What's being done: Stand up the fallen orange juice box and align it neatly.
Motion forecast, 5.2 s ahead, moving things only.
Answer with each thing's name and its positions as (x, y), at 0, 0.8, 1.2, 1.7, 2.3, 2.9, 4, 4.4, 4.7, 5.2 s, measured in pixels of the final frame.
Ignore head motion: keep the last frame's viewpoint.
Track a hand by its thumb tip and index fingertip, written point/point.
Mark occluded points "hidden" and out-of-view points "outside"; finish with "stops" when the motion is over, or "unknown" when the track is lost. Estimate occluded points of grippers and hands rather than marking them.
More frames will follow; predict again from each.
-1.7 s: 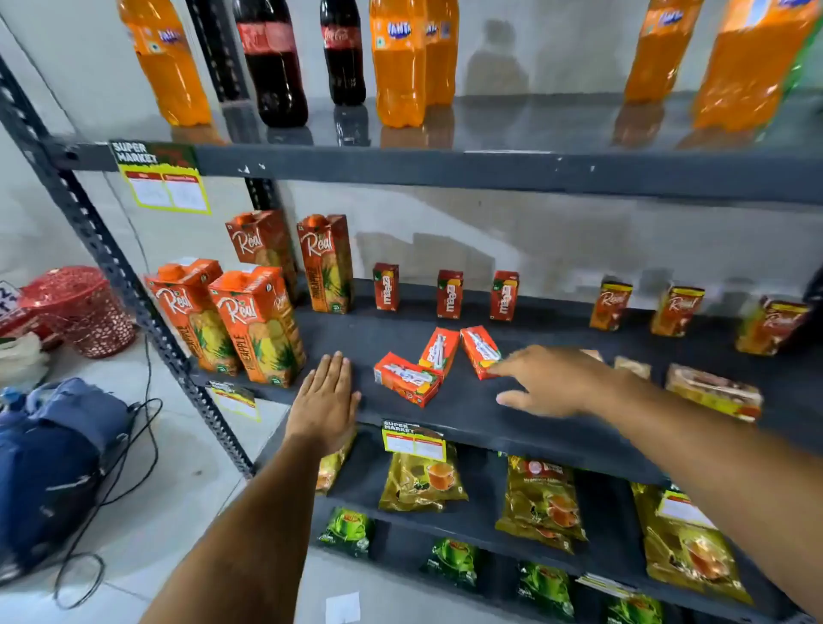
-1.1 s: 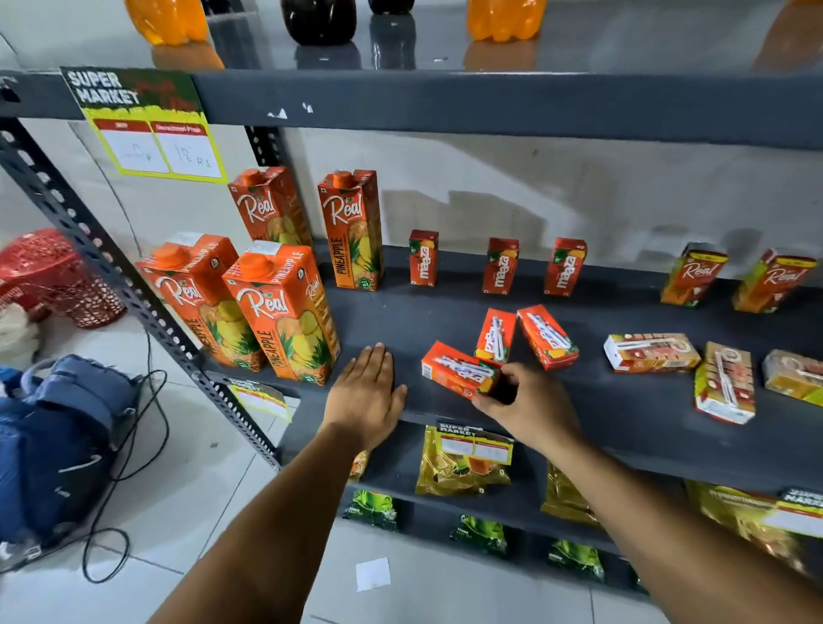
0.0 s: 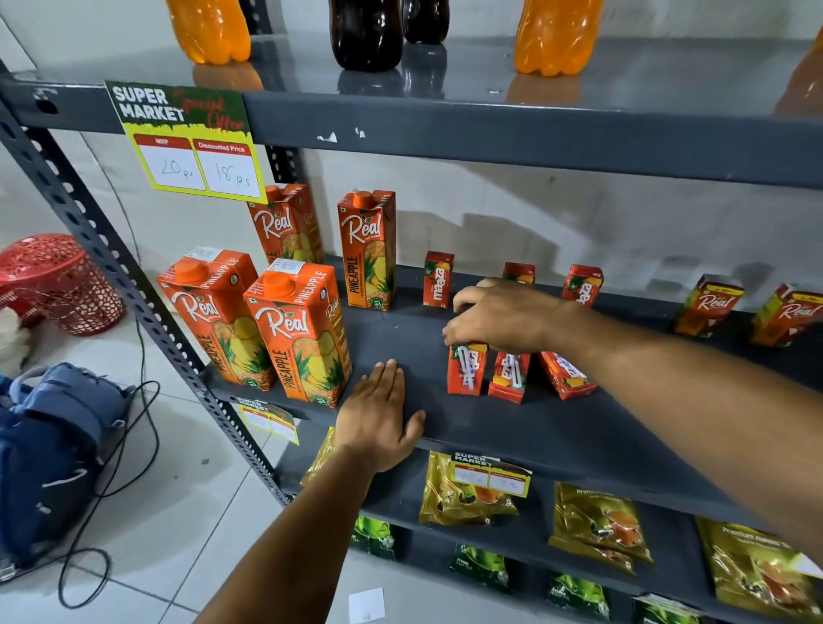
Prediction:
small orange Maaza juice box: (467, 365) (450, 362) (450, 353) stops
small orange Maaza juice box: (509, 373) (509, 373) (509, 373) (511, 363) stops
small orange Maaza juice box: (566, 373) (566, 373) (566, 373) (566, 373) (566, 373) (566, 373) (563, 362) (575, 353) (576, 370) (575, 364)
right hand: (483, 348)/(452, 339) (422, 334)/(462, 323) (464, 300)/(506, 307) (475, 382)/(534, 381) (542, 343)/(507, 328) (528, 339)/(491, 327) (550, 390)/(586, 385) (606, 362)/(593, 327) (593, 352)/(554, 340) (585, 364)/(572, 327)

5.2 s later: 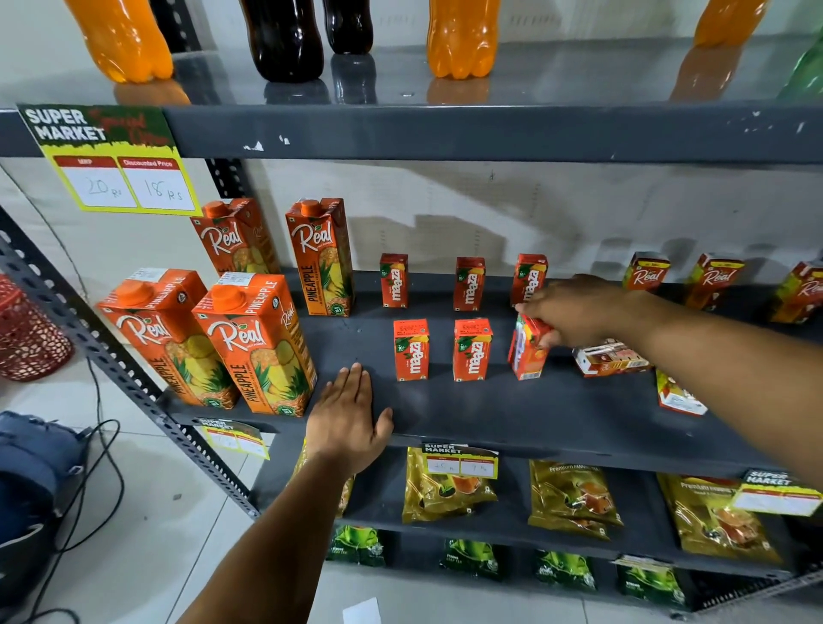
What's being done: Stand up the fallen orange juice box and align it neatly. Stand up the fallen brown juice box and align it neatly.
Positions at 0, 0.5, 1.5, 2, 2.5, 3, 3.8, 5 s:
small brown Real juice box: (611, 359) (611, 359) (611, 359) (608, 356) (619, 332) (629, 343) (630, 361) (626, 357)
small brown Real juice box: (679, 392) (679, 392) (679, 392) (679, 392) (679, 392) (679, 392) (679, 392) (684, 343)
left hand: (386, 407)/(359, 371) (385, 406)/(359, 370) (612, 421)/(574, 378) stops
right hand: (536, 345)/(522, 312) (536, 305)/(566, 283) (688, 361)/(667, 335) (620, 376)/(594, 330) (605, 335)/(626, 301) (607, 321)/(642, 295) (650, 336)/(607, 322) (679, 355)/(700, 328)

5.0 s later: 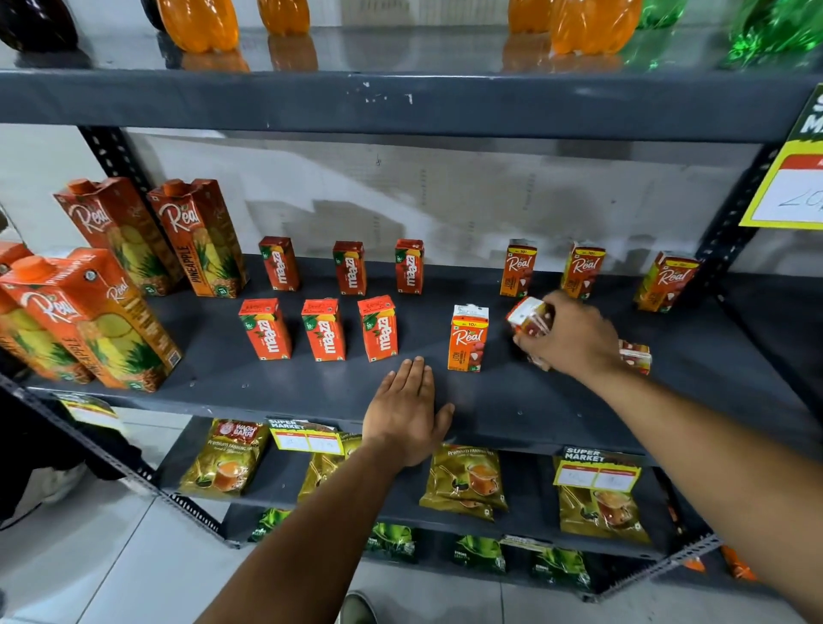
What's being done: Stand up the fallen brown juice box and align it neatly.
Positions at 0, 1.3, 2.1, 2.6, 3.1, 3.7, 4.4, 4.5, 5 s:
small brown Real juice box: (531, 327) (525, 343) stops
small brown Real juice box: (634, 356) (634, 356) (602, 353) (614, 337) (623, 335) (631, 347) stops
right hand: (516, 337)/(540, 311) (549, 320)/(516, 314) (615, 385)/(609, 339) (591, 362)/(620, 347) (586, 358)/(626, 349) (669, 343)/(634, 324) (631, 330)/(597, 296) (617, 334)/(612, 295) (609, 305)/(637, 281)

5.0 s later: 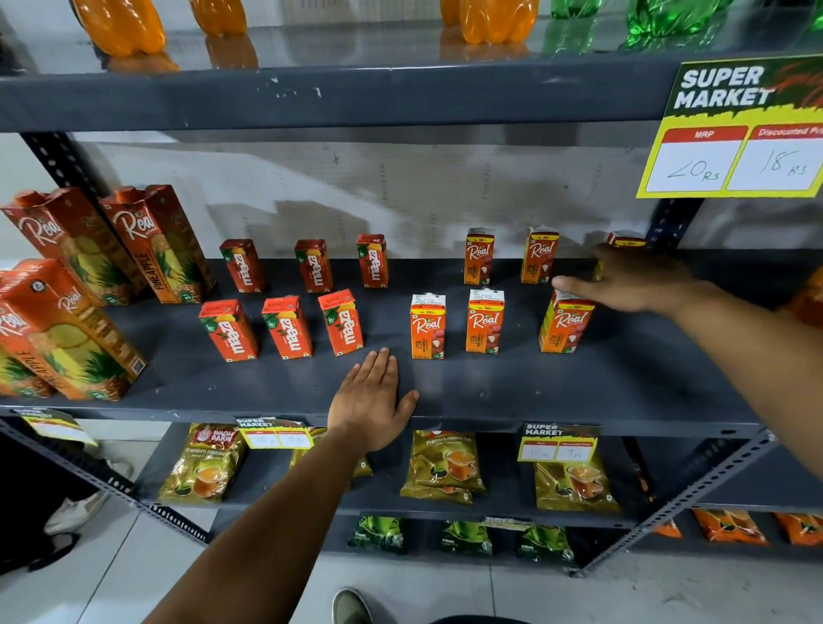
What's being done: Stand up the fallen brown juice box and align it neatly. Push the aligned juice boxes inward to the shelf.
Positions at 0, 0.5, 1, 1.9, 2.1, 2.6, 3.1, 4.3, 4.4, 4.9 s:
small orange Maaza juice box: (228, 329) (228, 329) (228, 329) (228, 329) (228, 329) (228, 329) (228, 329) (232, 328) (236, 326) (254, 328)
small orange Maaza juice box: (341, 322) (341, 322) (341, 322) (341, 322) (341, 322) (341, 322) (341, 322) (353, 321) (346, 321) (326, 336)
small brown Real juice box: (428, 325) (428, 325) (452, 320) (507, 344) (532, 360) (543, 369) (541, 371) hidden hidden (502, 365)
small brown Real juice box: (485, 320) (485, 320) (487, 320) (546, 345) (576, 363) (589, 371) (591, 373) hidden hidden (525, 364)
small brown Real juice box: (564, 322) (566, 320) (530, 314) (585, 340) (620, 361) (635, 368) (636, 370) hidden hidden (547, 367)
left hand: (414, 389)/(390, 350) (428, 363)/(395, 312) (457, 351)/(457, 321) (527, 378)/(517, 344) (555, 398)/(539, 362) (563, 411)/(540, 366) (566, 418)/(528, 346) (251, 363)/(240, 326) (260, 357)/(249, 323) (275, 361)/(277, 332)
right hand: (555, 284)/(586, 261) (581, 354)/(577, 308) (519, 352)/(519, 319) (550, 388)/(553, 343) (578, 409)/(581, 370) (591, 415)/(595, 382) (595, 421)/(590, 370) (339, 357)/(342, 322) (327, 357)/(332, 325) (293, 372)/(301, 338)

